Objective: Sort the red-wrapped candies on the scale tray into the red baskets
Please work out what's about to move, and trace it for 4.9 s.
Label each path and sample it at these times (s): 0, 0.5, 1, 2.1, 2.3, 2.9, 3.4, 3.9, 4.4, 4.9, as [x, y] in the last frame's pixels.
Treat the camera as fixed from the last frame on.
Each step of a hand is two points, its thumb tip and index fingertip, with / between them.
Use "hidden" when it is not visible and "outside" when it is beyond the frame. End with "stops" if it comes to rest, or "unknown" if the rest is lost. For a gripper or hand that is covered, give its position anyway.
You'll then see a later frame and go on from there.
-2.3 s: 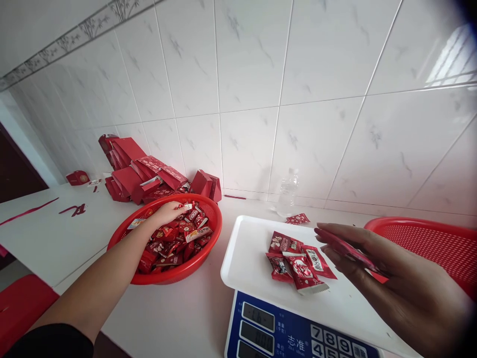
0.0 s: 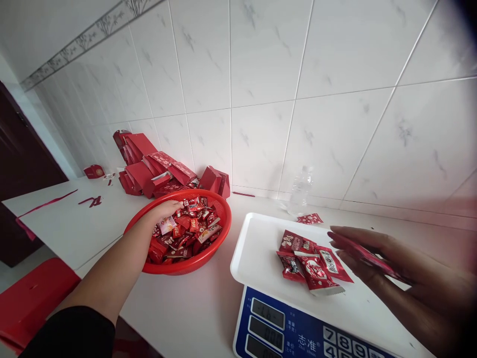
dark red packet with white lettering: [365, 256] [371, 259] [323, 265] [237, 209] [236, 210] [240, 211] [238, 212] [245, 214] [267, 225] [289, 239]
handful of red and white candy packets: [323, 270] [323, 270] hidden [319, 261] [349, 254] hidden hidden hidden hidden hidden
handful of small dark red candies: [293, 254] [293, 254] [293, 254] [293, 254] [293, 254] [293, 254] [280, 246] [305, 251] outside outside
left hand: [186, 205]/[186, 204] [191, 201]/[190, 199] [327, 283]/[348, 248] [229, 183]/[241, 185] [230, 184]/[243, 188] [237, 185]/[249, 192] [234, 185]/[250, 194] [244, 189]/[258, 199] [272, 201]/[275, 213] [287, 216]/[296, 221]
right hand: [343, 258]/[335, 238] [340, 260]/[330, 237] [332, 281]/[334, 294] [321, 278]/[304, 261] [351, 264]/[339, 249] [416, 256]/[425, 233] [265, 263]/[261, 238] [285, 248]/[287, 240] [471, 264]/outside [319, 246]/[312, 241]

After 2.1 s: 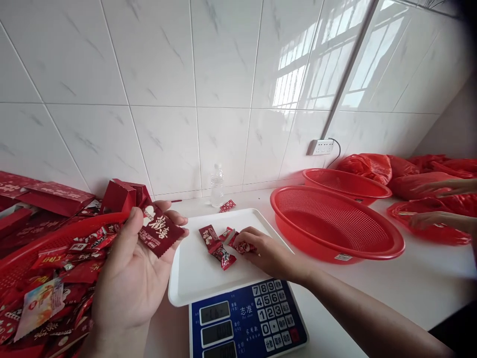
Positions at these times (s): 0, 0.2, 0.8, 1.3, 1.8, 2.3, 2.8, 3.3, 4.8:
dark red packet with white lettering: [159, 231] [158, 233] [161, 233] [160, 236] [168, 234] [196, 233] [216, 238] [227, 243] [245, 239]
handful of red and white candy packets: [240, 242] [254, 226] hidden hidden hidden hidden hidden hidden hidden
handful of small dark red candies: [217, 247] [217, 247] [217, 247] [211, 248] [229, 240] [301, 211] [309, 232] stops
left hand: [139, 204]/[155, 203] [141, 205]/[159, 206] [149, 205]/[166, 209] [143, 207]/[167, 212] [158, 208]/[177, 214] [194, 209]/[200, 219] [209, 220]/[218, 220] [217, 222]/[213, 246] [125, 287]/[129, 261]
right hand: [244, 254]/[231, 247] [256, 233]/[248, 226] [278, 212]/[278, 197] [203, 269]/[195, 245] [216, 244]/[216, 235] [293, 206]/[295, 201] [237, 232]/[233, 229] [227, 227]/[237, 249] [251, 228]/[243, 221]

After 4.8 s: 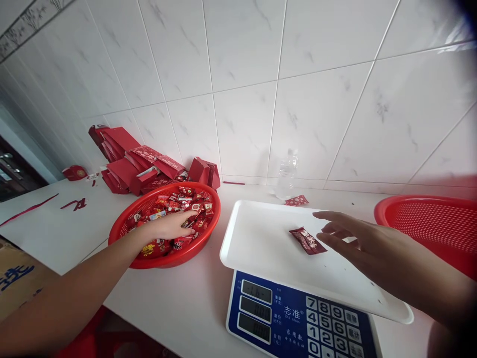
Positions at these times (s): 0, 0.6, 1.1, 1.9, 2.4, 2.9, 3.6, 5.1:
small pink and tan packet: hidden [194, 204] [297, 238] [300, 235] stops
red packet with round gold emblem: hidden hidden hidden hidden hidden hidden [261, 202] [324, 251]
narrow red candy packet: hidden hidden hidden hidden hidden hidden [245, 180] [319, 226]
red packet with white circle and white ends: hidden hidden hidden hidden hidden [179, 201] [236, 206] [275, 240]
left hand: [195, 233]/[199, 217] [200, 207]/[199, 196] [275, 232]/[277, 226] [205, 215]/[204, 200] [185, 209]/[191, 200] [190, 196]/[188, 197] [239, 185]/[236, 181] [274, 245]/[283, 234]
right hand: [323, 230]/[313, 219] [322, 230]/[313, 217] [336, 229]/[322, 219] [333, 225]/[321, 215] [330, 227]/[320, 216] [329, 228]/[319, 215] [316, 226]/[304, 205] [333, 219]/[324, 219]

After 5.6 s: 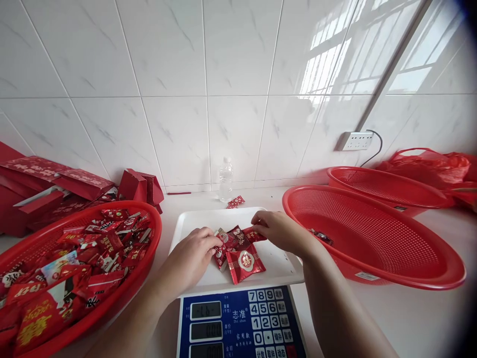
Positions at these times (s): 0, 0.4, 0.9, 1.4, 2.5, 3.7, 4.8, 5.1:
red packet with round gold emblem: [245, 263] [245, 263] [245, 265] [244, 257] [238, 257] [236, 254] hidden hidden
narrow red candy packet: [253, 234] [235, 230] stops
red packet with white circle and white ends: [220, 255] [223, 251] [221, 252] [218, 246] [223, 243] [210, 241] [223, 262] [222, 253]
left hand: [211, 248]/[225, 252] [220, 251]/[225, 252] [215, 249]/[224, 251] [212, 245]/[222, 249] [227, 263]/[231, 237] [216, 250]/[219, 234] [212, 236]/[206, 261] [203, 228]/[194, 259]
right hand: [257, 225]/[252, 230] [255, 229]/[249, 222] [249, 255]/[233, 235] [247, 245]/[234, 230] [248, 250]/[235, 226] [234, 246]/[225, 227] [232, 243]/[249, 268] [234, 231]/[250, 259]

